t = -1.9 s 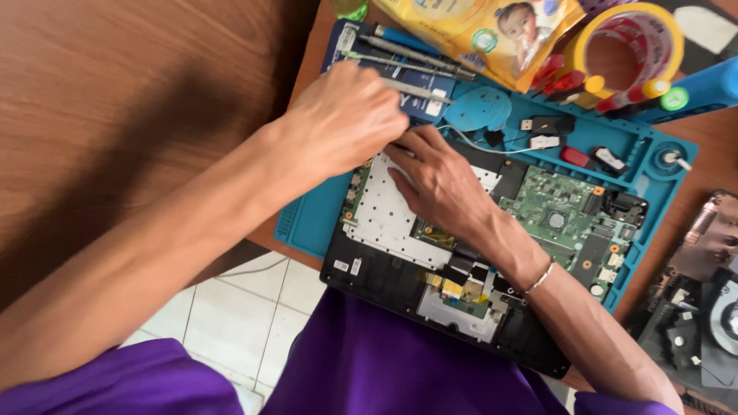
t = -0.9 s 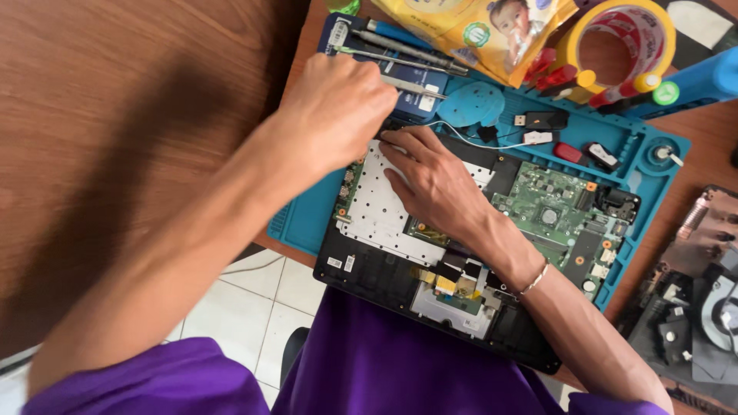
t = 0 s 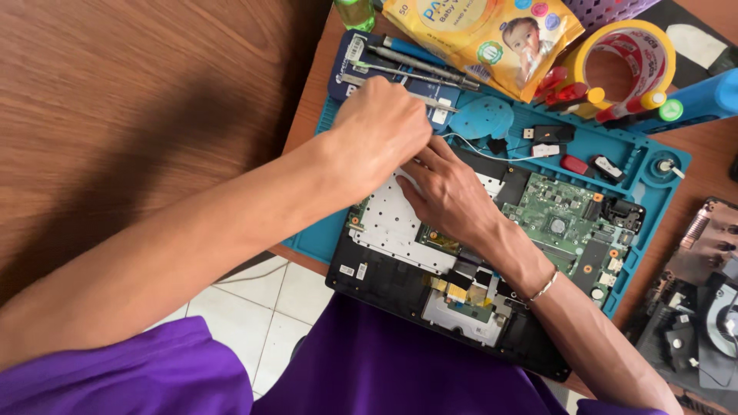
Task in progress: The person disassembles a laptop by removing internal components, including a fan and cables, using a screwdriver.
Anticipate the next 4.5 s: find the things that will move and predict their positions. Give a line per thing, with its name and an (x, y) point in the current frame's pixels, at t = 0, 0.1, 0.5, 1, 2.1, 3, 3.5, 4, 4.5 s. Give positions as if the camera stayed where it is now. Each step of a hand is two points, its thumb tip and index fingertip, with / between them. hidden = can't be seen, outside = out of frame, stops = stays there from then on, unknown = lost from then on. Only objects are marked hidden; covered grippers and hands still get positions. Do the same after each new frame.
left hand: (381, 145)/(380, 141) (397, 142)/(392, 140) (390, 145)/(388, 142) (393, 145)/(393, 141) (396, 135)/(392, 132) (389, 124)/(390, 121) (393, 127)/(388, 124) (387, 138)/(390, 132) (389, 137)/(390, 133)

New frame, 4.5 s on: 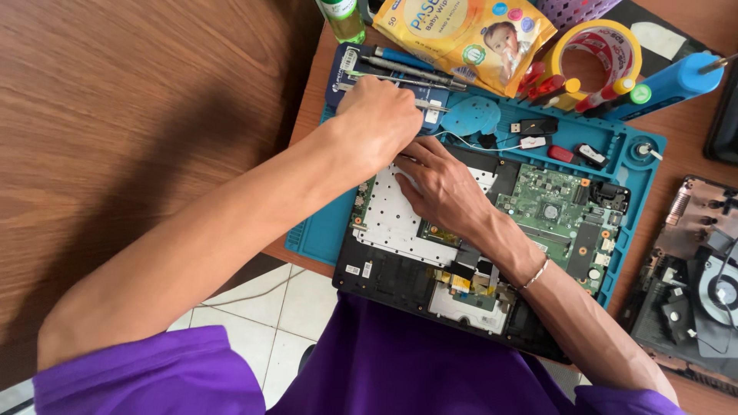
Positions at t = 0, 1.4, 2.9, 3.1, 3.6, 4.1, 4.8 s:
left hand: (386, 137)/(387, 134) (386, 129)/(382, 129) (357, 139)/(342, 145) (355, 134)/(343, 141) (349, 134)/(343, 142) (371, 137)/(367, 142) (368, 137)/(368, 142)
right hand: (401, 180)/(395, 162) (400, 180)/(394, 161) (400, 173)/(397, 157) (408, 183)/(407, 162) (420, 189)/(425, 157) stops

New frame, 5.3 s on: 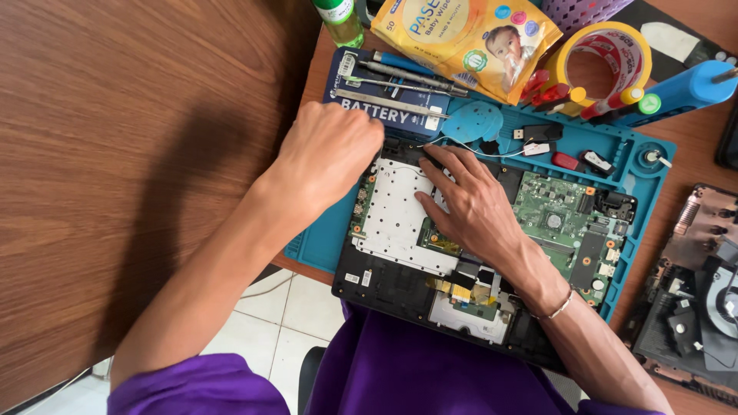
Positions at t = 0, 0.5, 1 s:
left hand: (356, 141)/(352, 149) (316, 182)/(305, 175) (315, 207)/(328, 169)

